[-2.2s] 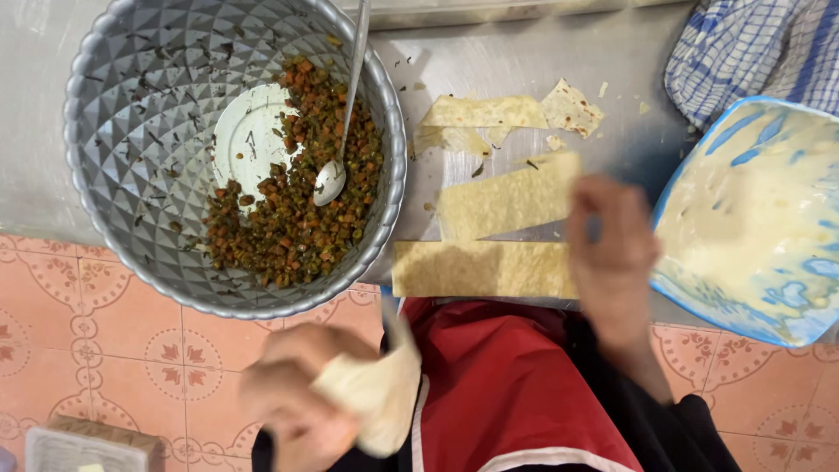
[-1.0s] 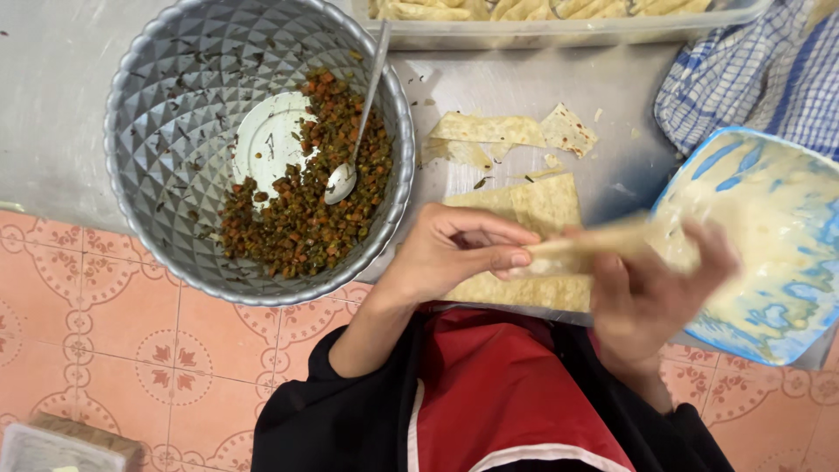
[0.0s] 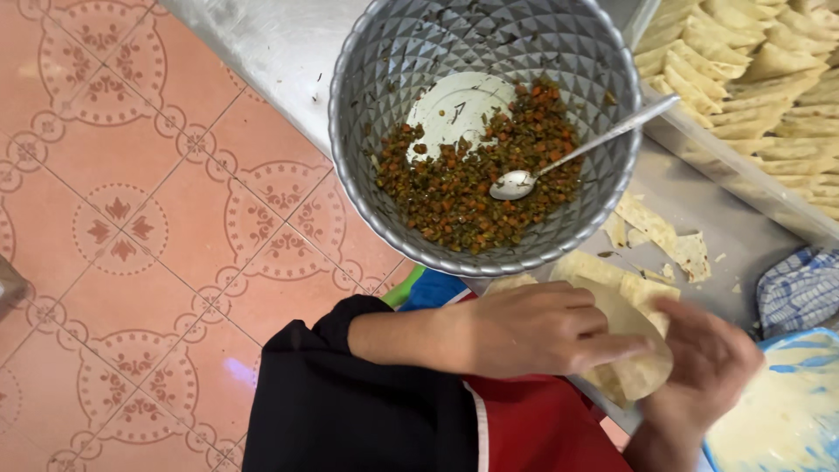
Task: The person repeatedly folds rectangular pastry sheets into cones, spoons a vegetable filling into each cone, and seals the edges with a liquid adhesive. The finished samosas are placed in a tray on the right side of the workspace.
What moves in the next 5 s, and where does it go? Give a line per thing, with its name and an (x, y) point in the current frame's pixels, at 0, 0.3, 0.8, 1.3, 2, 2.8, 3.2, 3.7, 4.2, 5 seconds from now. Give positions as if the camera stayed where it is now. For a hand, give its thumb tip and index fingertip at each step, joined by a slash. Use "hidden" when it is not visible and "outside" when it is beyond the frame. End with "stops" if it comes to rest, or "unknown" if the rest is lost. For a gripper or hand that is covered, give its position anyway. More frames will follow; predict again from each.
metal spoon: (570, 156) (570, 156) (553, 157) (522, 162) (560, 175) (603, 137) (601, 144) (613, 204) stops
thin pastry sheet: (627, 347) (598, 367) (426, 174) (377, 136) (400, 135) (498, 145) (469, 165) (539, 214) (586, 214) (576, 203)
left hand: (583, 350)/(645, 341) (548, 376)/(589, 337) (474, 245)/(484, 197) (430, 168)/(431, 145) (431, 169)/(422, 131) (511, 187)/(501, 144) (469, 201)/(467, 172) (560, 267)/(558, 209) (562, 262)/(600, 219) (558, 238)/(574, 223)
right hand: (640, 346)/(712, 330) (634, 365)/(638, 336) (601, 141)/(571, 120) (552, 157)/(526, 141) (597, 179)/(588, 167) (672, 177)/(663, 178) (639, 164)/(649, 143) (555, 285)/(565, 211) (584, 258)/(598, 213) (590, 225)/(625, 173)

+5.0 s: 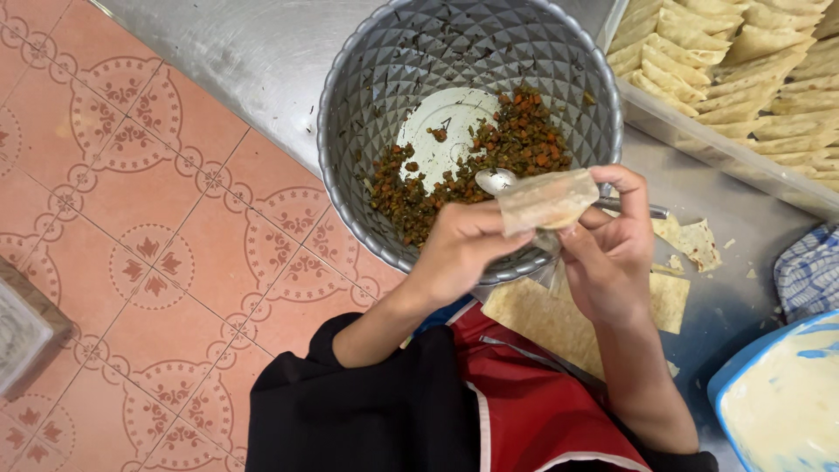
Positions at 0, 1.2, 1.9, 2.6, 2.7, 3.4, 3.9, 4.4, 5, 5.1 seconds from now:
thin pastry sheet: (548, 201) (699, 359) (714, 407) (767, 379) (764, 389) (730, 395) (740, 377) (726, 355) (692, 348) (682, 325)
left hand: (533, 236)/(547, 220) (672, 399)/(686, 355) (709, 420)/(745, 403) (741, 413)/(773, 366) (738, 427)/(772, 384) (736, 428)/(766, 377) (736, 424)/(769, 357) (761, 391)/(764, 328) (698, 375)/(722, 335) (675, 339)/(700, 307)
right hand: (565, 221)/(594, 168) (683, 374)/(735, 337) (736, 416)/(788, 398) outside/(787, 421) outside/(744, 394) outside/(756, 393) outside (679, 432)/(693, 392) (697, 372)/(771, 364) (701, 371)/(752, 359)

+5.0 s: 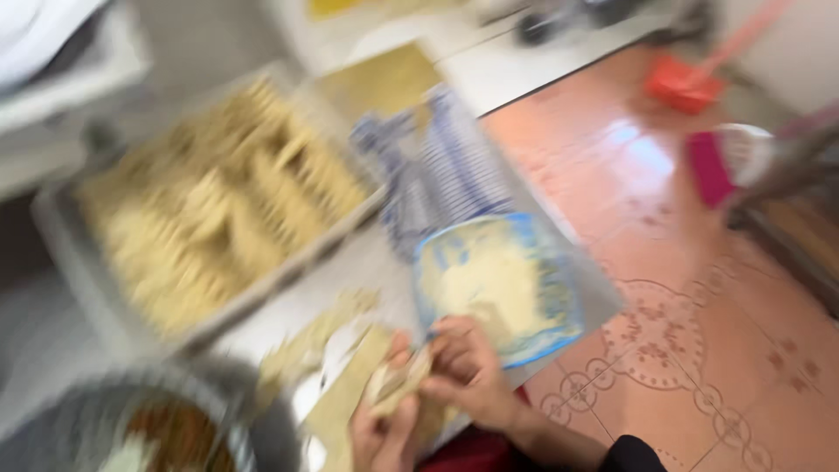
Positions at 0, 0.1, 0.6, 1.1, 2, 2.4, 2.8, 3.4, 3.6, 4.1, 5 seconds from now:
thin pastry sheet: (397, 383) (383, 375) (382, 379) (400, 409) (202, 236) (214, 245) (234, 241) stops
thin pastry sheet: (347, 393) (347, 393) (347, 393) (347, 393) (347, 393) (347, 393) (347, 393) (366, 383) (362, 384) outside (319, 399)
left hand: (410, 399)/(399, 350) (393, 385)/(383, 344) (386, 385)/(379, 352) (403, 435)/(409, 418) (310, 457)/(302, 448) outside/(304, 470) (327, 457)/(309, 439) (353, 429)/(339, 412) (362, 430)/(344, 404) unknown
right hand: (420, 385)/(432, 324) (420, 382)/(428, 332) (429, 378)/(442, 327) (437, 386)/(414, 345) (215, 214)/(198, 191) (221, 232)/(182, 217) (259, 238)/(235, 223) (374, 417)/(371, 371) (386, 413)/(387, 366) (384, 345)/(377, 324) (332, 388)/(346, 342)

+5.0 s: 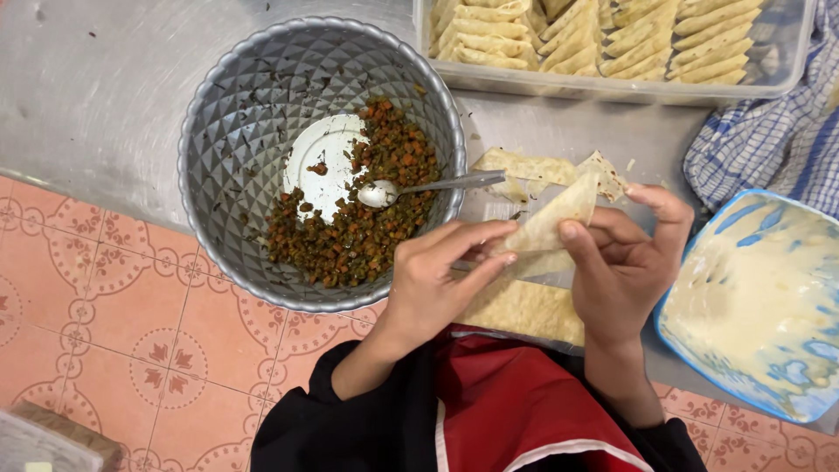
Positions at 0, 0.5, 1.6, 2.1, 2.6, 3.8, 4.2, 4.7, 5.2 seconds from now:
metal spoon: (427, 187) (427, 187) (427, 187) (427, 187) (427, 187) (307, 143) (379, 186) (445, 118) (436, 110)
thin pastry sheet: (553, 226) (533, 258) (512, 306) (504, 302) (253, 303) (242, 206) (239, 208) (336, 174) (349, 186)
left hand: (508, 265)/(508, 229) (497, 269)/(504, 247) (462, 345)/(479, 321) (493, 367)/(516, 312) (332, 310)/(318, 293) (250, 207)/(229, 195) (253, 207)/(231, 194) (315, 214)/(282, 182) (330, 228)/(300, 199)
right hand: (568, 226)/(630, 203) (555, 277)/(587, 232) (524, 294)/(523, 275) (520, 246)/(544, 205) (518, 217)/(541, 182) (330, 129)/(291, 128) (383, 178)/(374, 173) (464, 157)/(464, 145) (451, 159)/(462, 168)

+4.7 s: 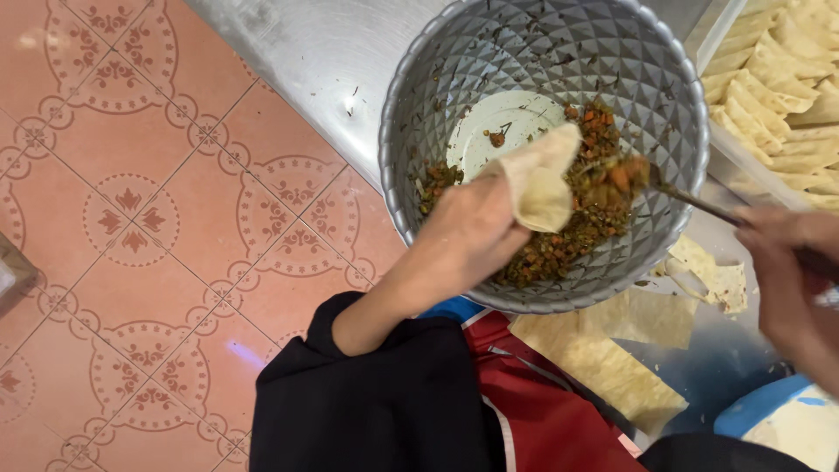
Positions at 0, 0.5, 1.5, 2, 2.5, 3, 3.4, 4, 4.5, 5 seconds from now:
metal spoon: (688, 199) (719, 199) (643, 199) stops
thin pastry sheet: (537, 181) (555, 209) (594, 254) (704, 309) (642, 273) (640, 361) (706, 434) (751, 450) (767, 435) (810, 423)
left hand: (527, 219)/(528, 174) (551, 248)/(552, 207) (600, 302)/(595, 247) (663, 339)/(681, 322) (631, 320)/(623, 280) (606, 327)/(623, 308) (670, 423)/(688, 401) (700, 431)/(694, 416) (707, 441)/(724, 397) (754, 442)/(779, 392)
right hand: (705, 254)/(714, 243) (721, 259)/(724, 272) (606, 300)/(609, 250) (668, 331)/(682, 295) (664, 316)/(693, 233) (644, 291)/(689, 244) (688, 398)/(726, 313) (697, 437)/(763, 461) (732, 470)/(754, 471) outside

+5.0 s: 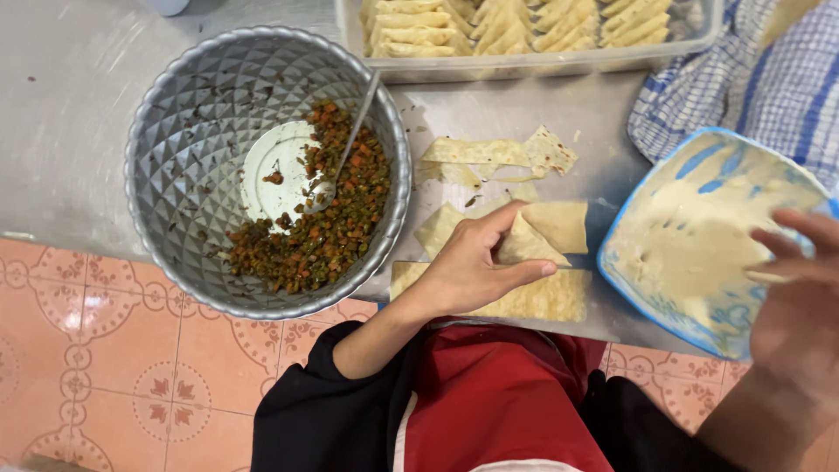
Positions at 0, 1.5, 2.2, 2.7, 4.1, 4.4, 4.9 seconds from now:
thin pastry sheet: (540, 236) (582, 305) (478, 1) outside stops
thin pastry sheet: (452, 226) (452, 226) (452, 226) (485, 235) (512, 281) (484, 299) (408, 343)
left hand: (553, 273)/(553, 216) (565, 308)/(578, 268) (444, 274)/(423, 257) (482, 270)/(479, 257) (475, 310)/(493, 265) (436, 343)/(464, 310) (416, 389)/(432, 332)
right hand: outside/(746, 260) (626, 292)/(666, 238) outside (526, 234)/(505, 153) (529, 290)/(580, 239) (518, 284)/(544, 250) (381, 212)/(331, 195)

